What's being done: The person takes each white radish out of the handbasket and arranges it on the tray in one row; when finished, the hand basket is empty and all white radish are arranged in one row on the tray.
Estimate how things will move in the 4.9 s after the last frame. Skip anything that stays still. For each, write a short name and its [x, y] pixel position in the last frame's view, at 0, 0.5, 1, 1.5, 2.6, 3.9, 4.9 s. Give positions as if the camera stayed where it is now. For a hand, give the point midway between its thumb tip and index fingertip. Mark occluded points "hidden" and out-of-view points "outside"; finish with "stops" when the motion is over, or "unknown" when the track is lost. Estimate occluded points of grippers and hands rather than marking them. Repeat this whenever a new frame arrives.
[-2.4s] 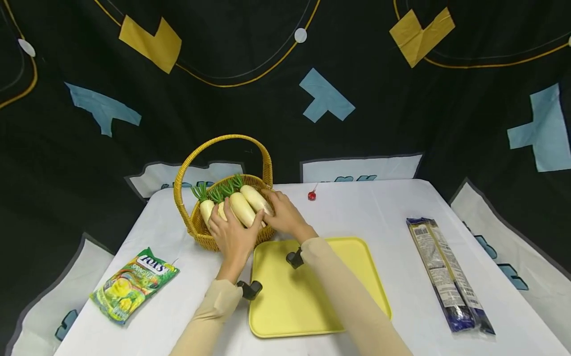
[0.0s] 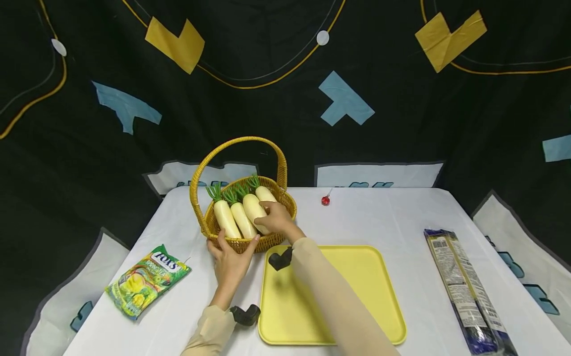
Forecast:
white radish with green top: [254, 212] [258, 208] [272, 212] [294, 269] [273, 299] stops
right hand: [251, 210] [255, 204] [272, 210] [293, 264] [270, 295] [278, 205] [261, 205]

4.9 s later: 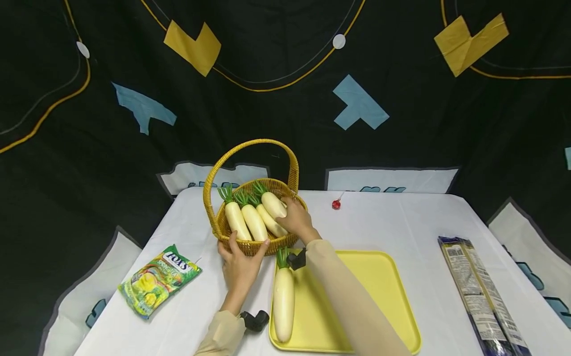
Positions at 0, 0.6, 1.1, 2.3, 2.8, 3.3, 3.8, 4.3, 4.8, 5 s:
white radish with green top: [274, 207] [274, 207] [278, 210] [303, 269] [307, 299] [303, 303] stops
right hand: [273, 207] [272, 209] [274, 205] [302, 265] [307, 294] [301, 299] [303, 291] [305, 259] [286, 212] [278, 203]

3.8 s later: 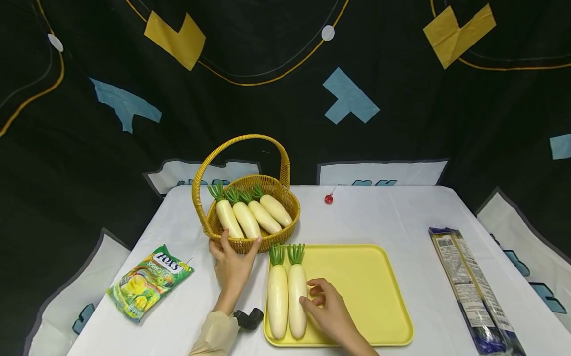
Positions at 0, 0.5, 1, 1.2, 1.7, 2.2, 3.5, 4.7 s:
white radish with green top: [276, 210] [276, 210] [276, 210] [276, 210] [272, 207] [269, 206] [268, 207] [331, 268]
right hand: [296, 288] [298, 256] [278, 209] [270, 200] [267, 201] [267, 208] [264, 202] [328, 259]

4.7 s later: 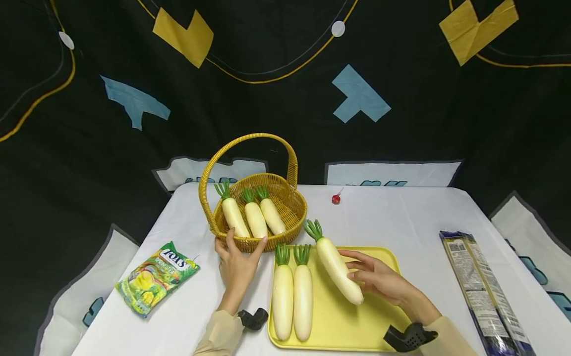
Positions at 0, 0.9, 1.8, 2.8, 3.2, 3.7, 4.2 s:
white radish with green top: [337, 270] [323, 293] [322, 302] stops
right hand: [335, 261] [318, 285] [318, 270] [268, 202] [266, 205] stops

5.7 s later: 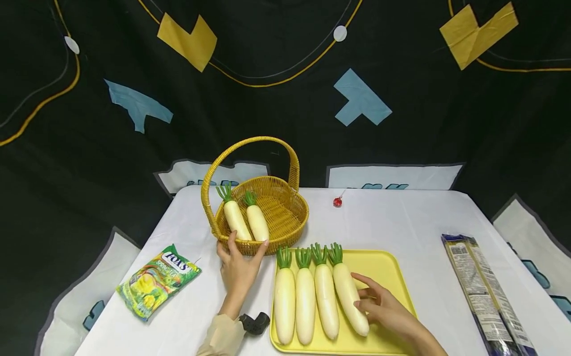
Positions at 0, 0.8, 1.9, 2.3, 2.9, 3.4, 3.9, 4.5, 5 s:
white radish with green top: [349, 298] [345, 301] [344, 283] stops
white radish with green top: [258, 222] [258, 222] [258, 222] [258, 222] [257, 222] [257, 222] [256, 222] [258, 219] [263, 207]
right hand: [345, 284] [336, 288] [309, 217] [271, 207] [252, 215] [250, 220] [250, 221] [253, 214] [262, 202]

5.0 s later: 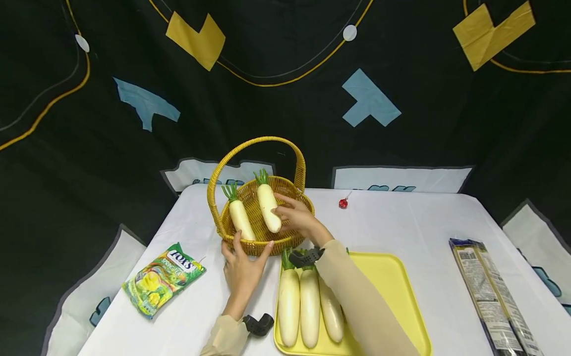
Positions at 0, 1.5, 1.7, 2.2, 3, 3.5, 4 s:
white radish with green top: [269, 208] [372, 300] stops
right hand: [267, 202] [367, 288] [368, 283] [364, 256] [286, 185] [245, 207] [240, 219]

